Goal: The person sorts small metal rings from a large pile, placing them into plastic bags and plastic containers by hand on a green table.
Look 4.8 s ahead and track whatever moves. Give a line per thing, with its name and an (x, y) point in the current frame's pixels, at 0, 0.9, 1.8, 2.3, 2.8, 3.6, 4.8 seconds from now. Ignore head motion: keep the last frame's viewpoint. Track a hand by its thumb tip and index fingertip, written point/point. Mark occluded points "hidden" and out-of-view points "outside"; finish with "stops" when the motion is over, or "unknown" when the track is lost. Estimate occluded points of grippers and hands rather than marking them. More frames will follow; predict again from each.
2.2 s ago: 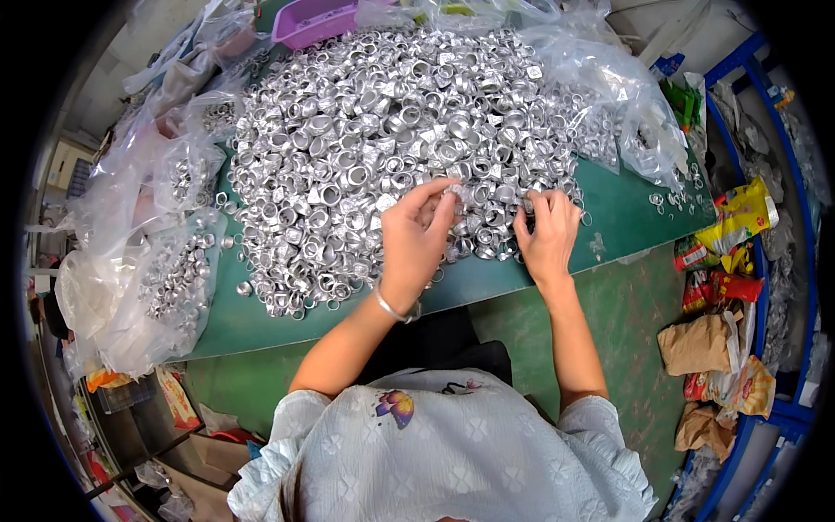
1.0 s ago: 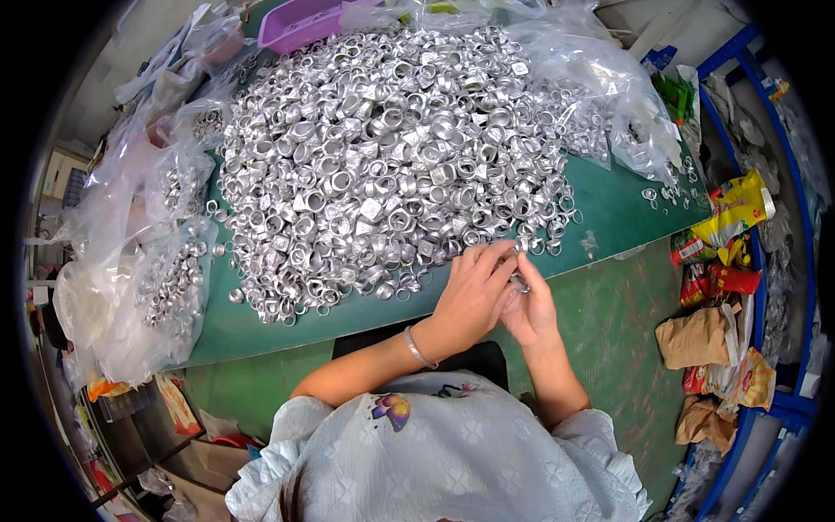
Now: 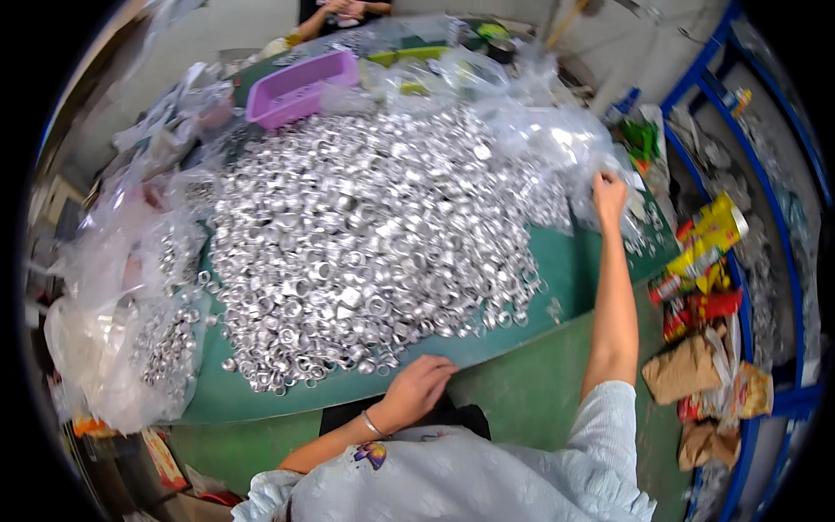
left hand: (443, 379)/(453, 369) (329, 379)/(332, 369) (319, 388)/(320, 379) (318, 389)/(319, 379) (341, 381)/(344, 370) (431, 318)/(432, 294) (481, 320)/(492, 301)
right hand: (594, 174)/(597, 174) (531, 123)/(525, 121) (396, 125)/(384, 131) (419, 145)/(417, 140) (490, 322)/(489, 307) (484, 294)/(494, 271) (538, 259)/(541, 244)

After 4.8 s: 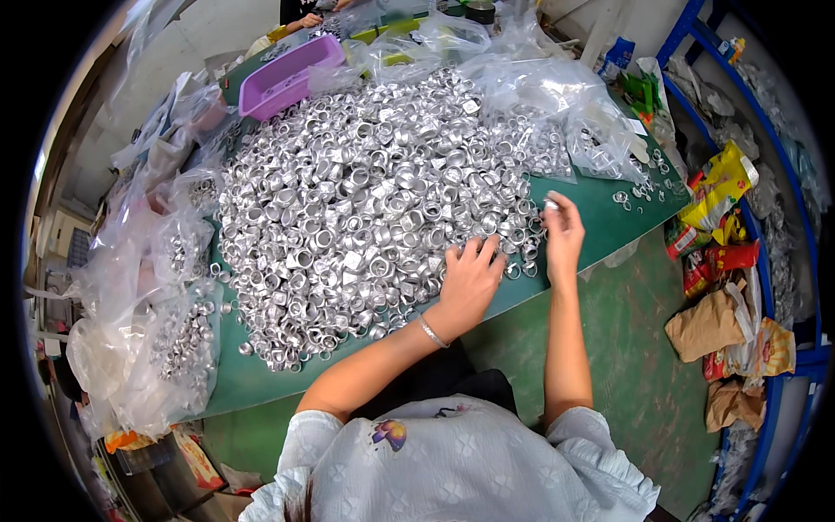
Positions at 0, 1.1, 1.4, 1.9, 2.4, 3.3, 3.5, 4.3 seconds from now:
handful of silver rings: hidden hidden hidden (456, 247) (466, 295) (417, 362) (391, 371) hidden
small handful of silver rings: hidden hidden hidden (556, 203) (547, 234) hidden hidden hidden
left hand: (492, 276)/(501, 256) (474, 194)/(476, 183) (451, 183)/(453, 172) (462, 256)/(474, 232) (478, 276)/(496, 266) (410, 339)/(430, 335) (394, 345)/(405, 338) (371, 264)/(356, 252)
right hand: (545, 210)/(546, 195) (538, 182)/(531, 184) (513, 177)/(519, 181) (557, 186)/(550, 177) (541, 220)/(537, 224) (450, 282)/(457, 263) (446, 270)/(450, 249) (422, 224)/(437, 214)

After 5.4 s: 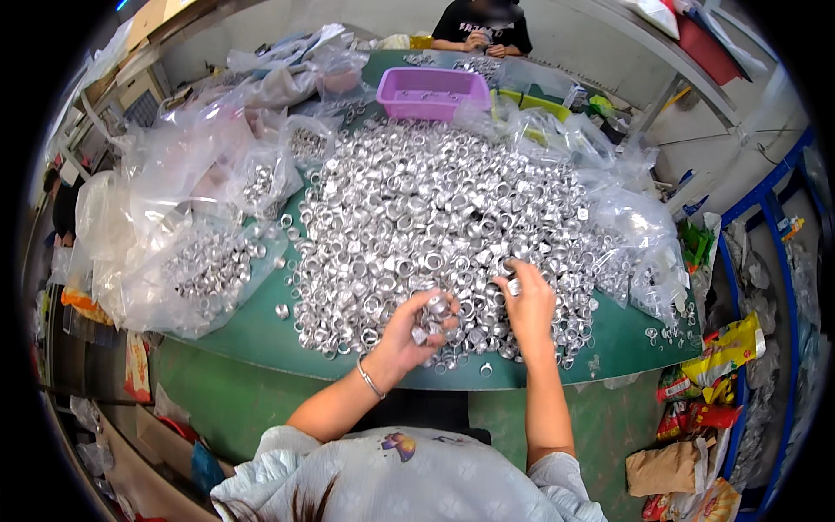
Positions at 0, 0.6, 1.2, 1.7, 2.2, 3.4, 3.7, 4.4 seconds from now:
handful of silver rings: (432, 317) (456, 343) (395, 344) (230, 288) hidden hidden hidden hidden
small handful of silver rings: hidden (497, 323) (429, 340) hidden hidden hidden hidden hidden
left hand: (431, 289)/(446, 296) (450, 319)/(467, 310) (378, 330)/(392, 309) (215, 281)/(219, 275) (173, 250)/(172, 245) (232, 253)/(235, 242) (235, 255)/(238, 242) (244, 256)/(242, 255)
right hand: (503, 278)/(515, 265) (482, 314)/(489, 301) (411, 355)/(428, 316) (420, 340)/(419, 321) (402, 343)/(399, 328) (396, 345)/(393, 339) stops

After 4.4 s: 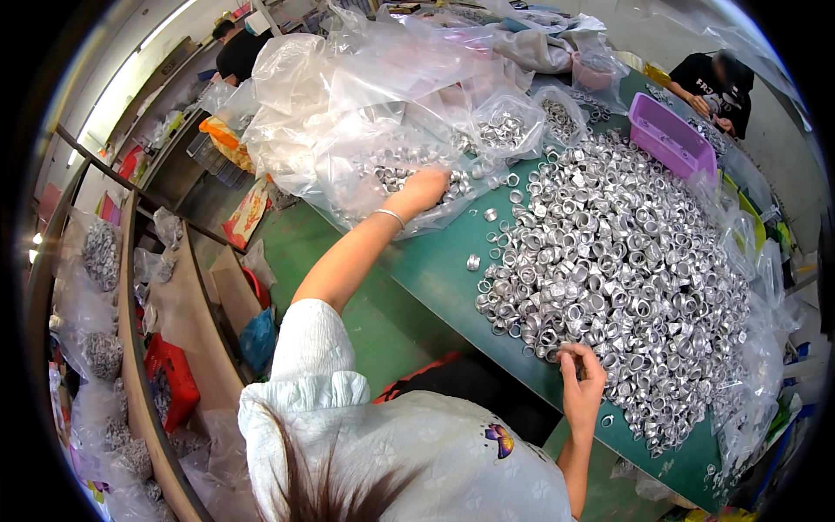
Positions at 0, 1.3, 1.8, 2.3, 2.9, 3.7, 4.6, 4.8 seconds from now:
large clear plastic bag of rings: (401, 174) (404, 174) (404, 174) (405, 175) (405, 177) (407, 190) (404, 178) (404, 182)
left hand: (446, 185)/(443, 182) (424, 149)/(431, 148) (445, 176)/(444, 173) (440, 151)/(439, 154) (426, 161)/(423, 160) (462, 237)/(466, 237) (430, 187)/(431, 185) (428, 173)/(432, 175)

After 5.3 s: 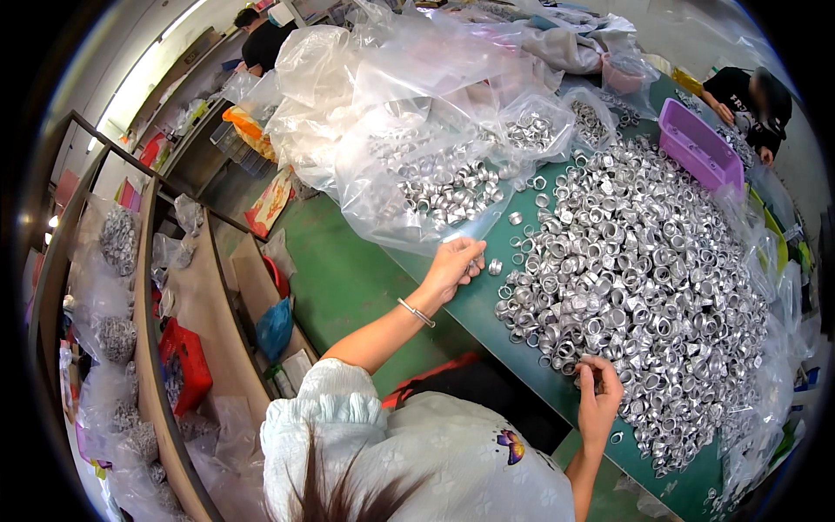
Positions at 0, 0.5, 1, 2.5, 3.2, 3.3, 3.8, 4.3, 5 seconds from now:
large clear plastic bag of rings: (433, 189) (430, 187) (426, 184) (444, 197) (444, 197) (444, 197) (424, 181) (462, 182) (462, 182)
small handful of silver rings: hidden hidden hidden hidden hidden (602, 399) (606, 401) (584, 386) (660, 462)
left hand: (483, 244)/(480, 252) (459, 178)/(460, 177) (429, 209)/(429, 208) (572, 342)/(581, 344) (612, 371)/(627, 371) (572, 278)/(579, 272) (474, 162)/(474, 161) (580, 354)/(598, 348) (565, 361)/(580, 365)
right hand: (584, 369)/(583, 363) (585, 367)/(584, 360) (585, 368)/(585, 362) (618, 372)/(616, 351) (624, 374)/(614, 369) (621, 372)/(614, 375) (623, 370)/(613, 376) (608, 361)/(592, 364) (679, 445)/(669, 455)

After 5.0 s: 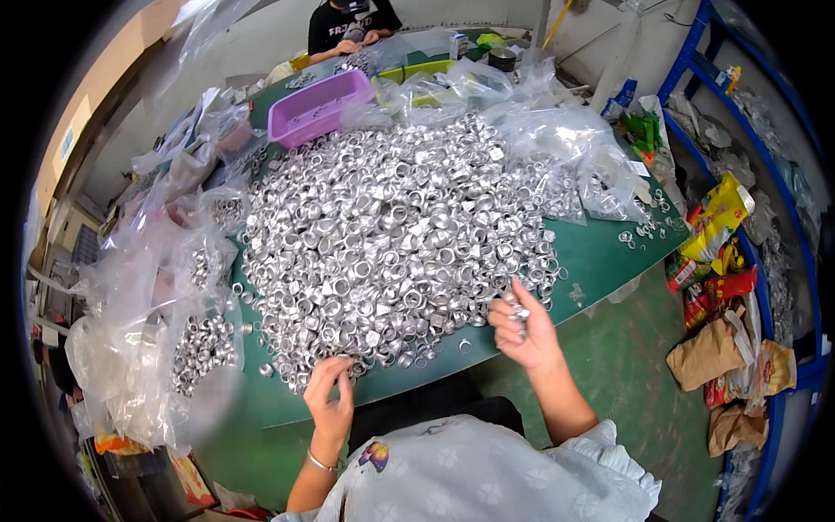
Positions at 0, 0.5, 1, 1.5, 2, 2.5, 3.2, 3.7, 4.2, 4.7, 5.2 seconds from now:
small handful of silver rings: (518, 311) (576, 267) hidden hidden hidden hidden hidden hidden hidden hidden hidden
few silver rings: hidden hidden hidden hidden hidden hidden hidden (520, 283) (504, 278) (497, 268) (466, 250)
few silver rings: hidden hidden hidden hidden hidden hidden hidden hidden (406, 330) (403, 297) (400, 263)
left hand: (344, 371)/(350, 362) (342, 382)/(343, 371) (343, 383)/(347, 373) (347, 384)/(353, 375) (347, 384)/(355, 375) (348, 384)/(355, 375) (402, 364)/(407, 350) (445, 329)/(442, 311) (406, 325)/(417, 307) (419, 287)/(417, 267) (416, 275)/(419, 269)
right hand: (516, 281)/(513, 300) (577, 245)/(572, 248) (559, 148)/(563, 149) (564, 138)/(564, 138) (562, 188)/(550, 185) (546, 130)/(548, 132) (479, 306)/(476, 293) (525, 286)/(518, 267) (506, 279)/(504, 269) (476, 264)/(476, 265) (466, 245)/(466, 248)

